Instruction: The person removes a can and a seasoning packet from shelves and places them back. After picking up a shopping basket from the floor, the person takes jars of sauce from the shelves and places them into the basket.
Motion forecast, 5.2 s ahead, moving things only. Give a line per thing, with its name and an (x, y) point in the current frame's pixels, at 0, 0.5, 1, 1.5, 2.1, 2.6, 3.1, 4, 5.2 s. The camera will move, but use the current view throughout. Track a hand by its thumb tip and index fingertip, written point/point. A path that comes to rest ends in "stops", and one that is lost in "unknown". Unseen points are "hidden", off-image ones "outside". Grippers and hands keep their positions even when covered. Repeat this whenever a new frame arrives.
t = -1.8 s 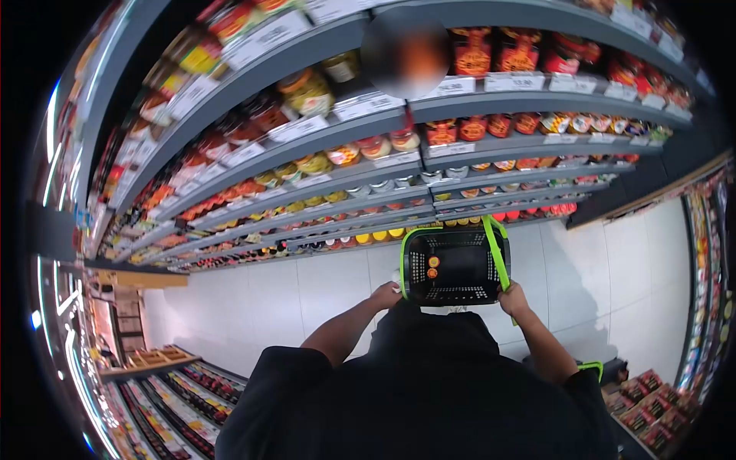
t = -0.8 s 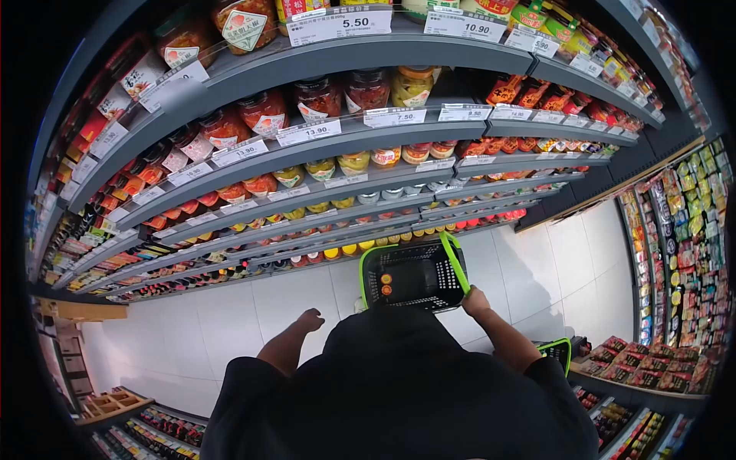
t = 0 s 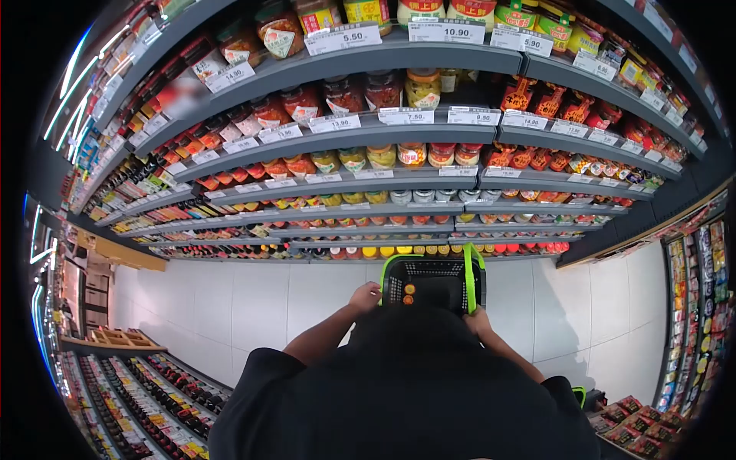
glass jar of red chili sauce with black lid: (383, 90) (383, 90) (383, 90) (388, 84) (392, 88) (387, 91) (374, 105) (354, 243) (375, 262)
black shopping basket with green handle: (431, 285) (428, 276) (430, 274) (429, 278) (431, 275) (432, 278) (429, 276) (407, 250) (407, 250)
left hand: (381, 294)/(379, 288) (385, 147)/(381, 127) (385, 102)/(371, 77) (402, 93)/(374, 71) (402, 105)/(380, 67) (400, 113)/(377, 84) (387, 124)/(359, 88) (321, 215)/(372, 214) (343, 229)/(369, 224)
right hand: (467, 314)/(469, 308) (470, 305)/(473, 306) (473, 297)/(477, 296) (482, 296)/(483, 298) (477, 299)/(480, 301) (478, 299)/(482, 301) (480, 298)/(484, 301) (443, 292)/(456, 276) (399, 256)/(350, 264)

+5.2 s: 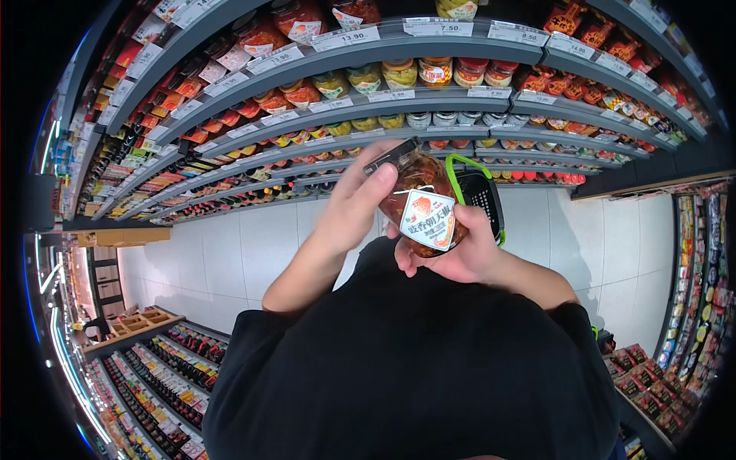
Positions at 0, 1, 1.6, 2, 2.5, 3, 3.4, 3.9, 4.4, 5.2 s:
glass jar of red chili sauce with black lid: (420, 201) (414, 209) (402, 183) (429, 188) (430, 170) (435, 173) (418, 169) (425, 211) (406, 217) (420, 210)
black shopping basket with green handle: (478, 207) (478, 207) (478, 207) (478, 207) (478, 207) (478, 207) (478, 207) (472, 198) (463, 184) (459, 210)
left hand: (384, 163)/(410, 153) (424, 266)/(428, 147) (372, 181)/(418, 127) (421, 202)/(448, 140) (440, 172)/(433, 145) (408, 133)/(444, 137) (393, 131)/(428, 141) (413, 187)/(426, 194) (420, 216)/(408, 213) (432, 212)/(414, 206)
right hand: (460, 196)/(391, 207) (426, 261)/(393, 219) (432, 249)/(411, 182) (460, 202)/(413, 220) (470, 163)/(417, 174) (481, 155)/(408, 196) (466, 158)/(443, 172) (476, 236)/(481, 240) (526, 224)/(529, 230) (541, 245)/(540, 250)

